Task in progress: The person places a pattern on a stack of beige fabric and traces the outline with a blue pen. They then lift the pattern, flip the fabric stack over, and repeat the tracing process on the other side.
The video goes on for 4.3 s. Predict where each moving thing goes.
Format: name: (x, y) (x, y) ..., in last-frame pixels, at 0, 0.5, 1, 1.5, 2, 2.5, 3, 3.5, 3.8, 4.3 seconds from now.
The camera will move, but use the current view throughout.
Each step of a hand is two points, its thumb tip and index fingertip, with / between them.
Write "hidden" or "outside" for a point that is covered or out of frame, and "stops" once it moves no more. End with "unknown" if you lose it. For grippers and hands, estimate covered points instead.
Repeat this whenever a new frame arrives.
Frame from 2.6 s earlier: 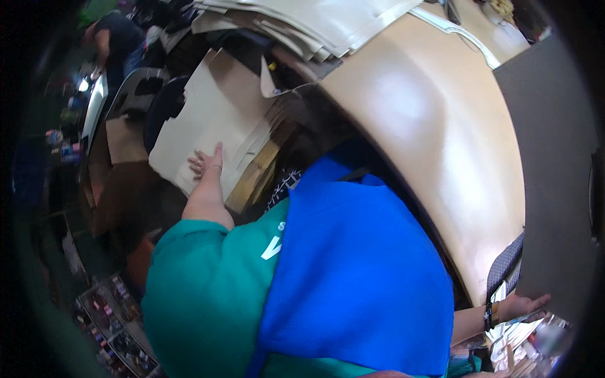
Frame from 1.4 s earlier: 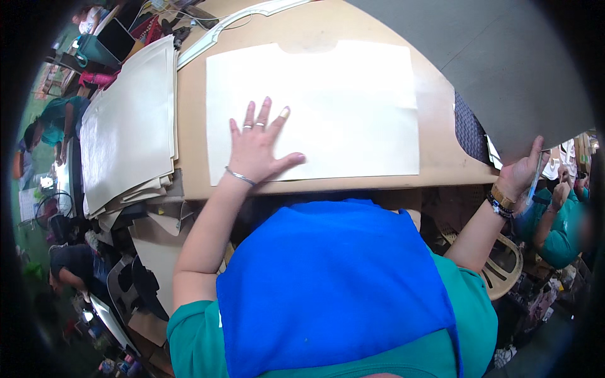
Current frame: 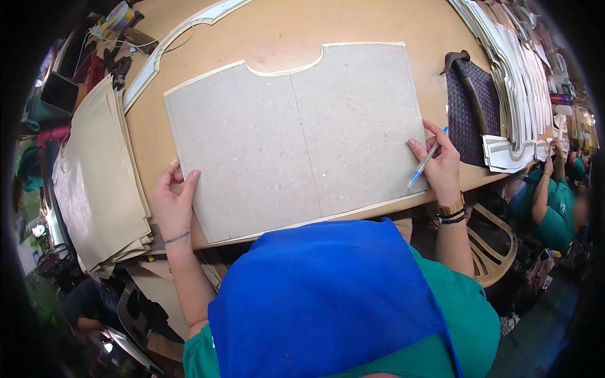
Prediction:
blue ballpoint pen: (426, 159) (427, 158) (426, 157) (425, 157) (427, 157) (428, 156) (424, 152) (423, 140) (426, 136) (292, 31)
left hand: (196, 173)/(177, 162) (196, 174)/(179, 164) (193, 176)/(177, 165) (195, 176)/(179, 166) (196, 176)/(179, 168) (197, 174)/(180, 165) (197, 172)/(179, 164) (196, 157)/(193, 102) (213, 156)/(214, 96) (235, 156)/(233, 77)
right hand: (411, 144)/(423, 123) (410, 145)/(423, 124) (408, 147)/(422, 126) (407, 146)/(422, 126) (409, 146)/(422, 125) (410, 145)/(423, 124) (408, 143)/(423, 123) (406, 137)/(423, 122) (418, 118)/(425, 112) (262, 44)/(262, 40)

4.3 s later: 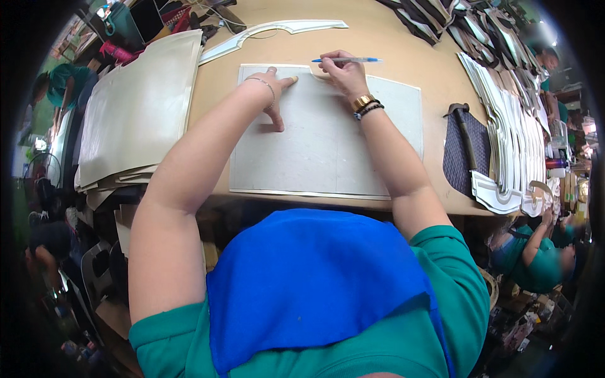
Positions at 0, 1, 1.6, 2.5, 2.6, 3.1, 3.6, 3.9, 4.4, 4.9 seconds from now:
blue ballpoint pen: (345, 60) (390, 68) (392, 80) (424, 124) (425, 123) (424, 122) (424, 123) (424, 122) (446, 130) (290, 172)
left hand: (276, 133)/(292, 78) (273, 134)/(291, 79) (273, 136)/(288, 80) (264, 121)/(247, 91) (264, 121)/(246, 91) (265, 118)/(246, 89) (266, 118)/(247, 90) (267, 117)/(247, 88) (272, 130)/(257, 87) (273, 131)/(266, 82)
right hand: (323, 61)/(322, 59) (366, 62)/(365, 62) (373, 76)/(374, 77) (408, 114)/(420, 106) (407, 114)/(419, 106) (405, 113)/(418, 105) (405, 114)/(417, 105) (406, 114)/(418, 105) (433, 106)/(435, 100) (270, 179)/(269, 176)

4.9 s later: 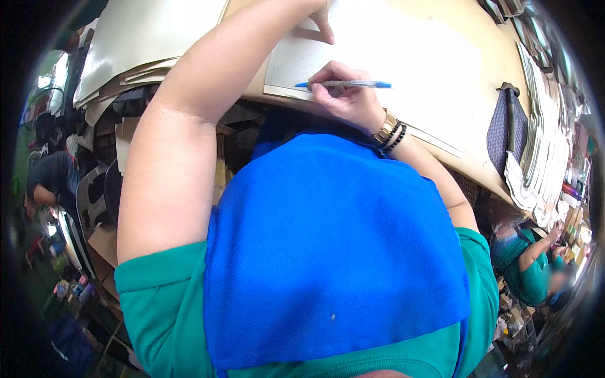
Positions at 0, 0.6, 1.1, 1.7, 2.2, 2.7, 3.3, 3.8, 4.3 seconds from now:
blue ballpoint pen: (343, 84) (338, 93) (412, 110) (423, 138) (418, 135) (480, 171) (475, 172) (473, 170) (472, 144)
left hand: (326, 42)/outside (328, 42)/outside (327, 42)/outside (318, 40)/outside (320, 41)/outside (305, 33)/outside (304, 34)/outside (305, 34)/outside (309, 41)/outside
right hand: (317, 87)/(316, 83) (312, 94)/(311, 92) (384, 105)/(384, 105) (402, 125)/(401, 124) (399, 124)/(398, 124) (462, 154)/(463, 154) (457, 154)/(460, 155) (456, 153)/(457, 154) (470, 123)/(477, 114)

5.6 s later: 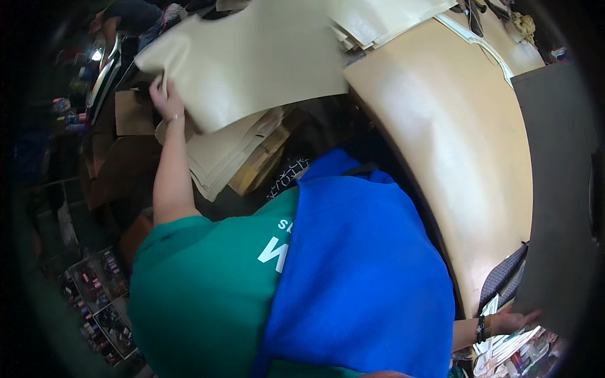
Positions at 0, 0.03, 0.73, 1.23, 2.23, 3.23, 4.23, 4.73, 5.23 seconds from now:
grey cardboard pattern: (562, 189) (560, 188) (560, 197) (553, 218) (467, 176) (442, 167) (444, 165) (446, 168) (449, 168)
blue ballpoint pen: hidden hidden hidden (497, 337) (487, 301) (476, 266) stops
beige fabric sheet: (251, 66) (237, 76) (235, 69) stops
beige fabric sheet: (388, 14) (388, 14) (388, 14) outside hidden hidden hidden hidden hidden
left hand: (171, 76)/(159, 73) (164, 92)/(152, 90) (256, 40)/(231, 28) (366, 4)/outside (439, 48)/(443, 70) (421, 83)/(417, 62) stops
right hand: (536, 308)/(539, 310) (536, 305)/(540, 306) (533, 315)/(536, 312) (524, 318)/(528, 315) (497, 271)/(498, 263) (474, 247)/(489, 250) stops

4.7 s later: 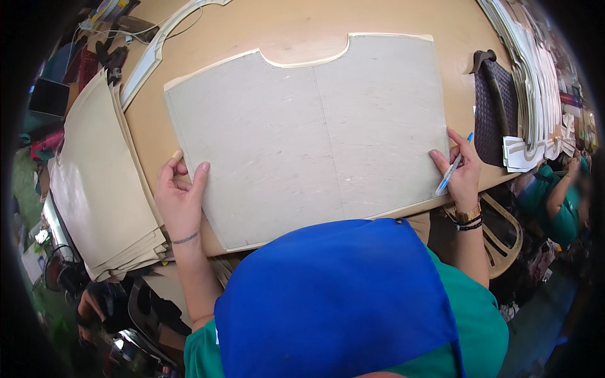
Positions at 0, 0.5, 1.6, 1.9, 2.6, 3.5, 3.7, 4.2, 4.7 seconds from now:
grey cardboard pattern: (320, 142) (320, 142) (319, 135) (319, 135) (319, 135) (320, 133) stops
blue ballpoint pen: (454, 164) (452, 163) (299, 27) (305, 23) (396, 30) (447, 90) (446, 89) (445, 85) (477, 89)
left hand: (203, 165)/(180, 152) (204, 167)/(180, 154) (241, 160)/(227, 97) (242, 161)/(228, 95) (236, 163)/(223, 98) (227, 149)/(195, 120) (226, 148)/(192, 119) (227, 142)/(192, 115) (230, 147)/(197, 102)
right hand: (431, 155)/(448, 130) (431, 155)/(448, 130) (268, 42)/(274, 41) (272, 32)/(274, 32) (365, 29)/(367, 28) (425, 81)/(438, 68) (422, 79)/(435, 64) (420, 77)/(434, 61) (475, 69)/(461, 55)

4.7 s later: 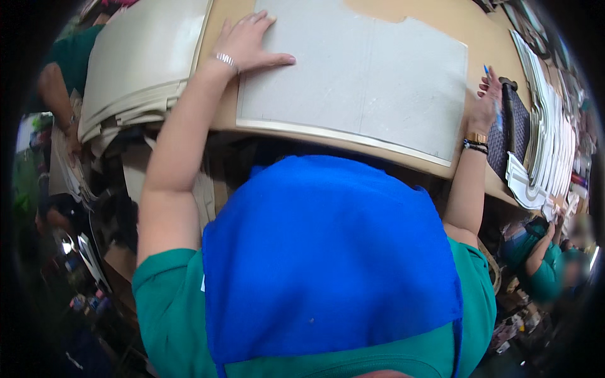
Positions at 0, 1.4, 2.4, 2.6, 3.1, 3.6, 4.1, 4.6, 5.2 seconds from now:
grey cardboard pattern: (359, 76) (367, 88) (367, 88) (367, 88) (367, 88) (367, 88) (367, 88) (367, 88) (498, 35)
blue ballpoint pen: (494, 98) (313, 114) (401, 146) (396, 145) (472, 175) (467, 176) (463, 175) (468, 147) hidden
left hand: (280, 60)/(275, 15) (290, 71)/(288, 19) (283, 71)/(282, 15) (283, 71)/(283, 14) (271, 64)/(289, 10) (270, 66)/(286, 11) (270, 65)/(287, 11) (286, 75)/(278, 22) (287, 41)/(261, 23)
right hand: (495, 79)/(487, 70) (288, 117)/(287, 117) (379, 138)/(376, 138) (375, 138)/(373, 138) (452, 161)/(454, 161) (447, 161)/(449, 161) (445, 161)/(445, 162) (459, 122)/(465, 111) (554, 158)/(553, 149)

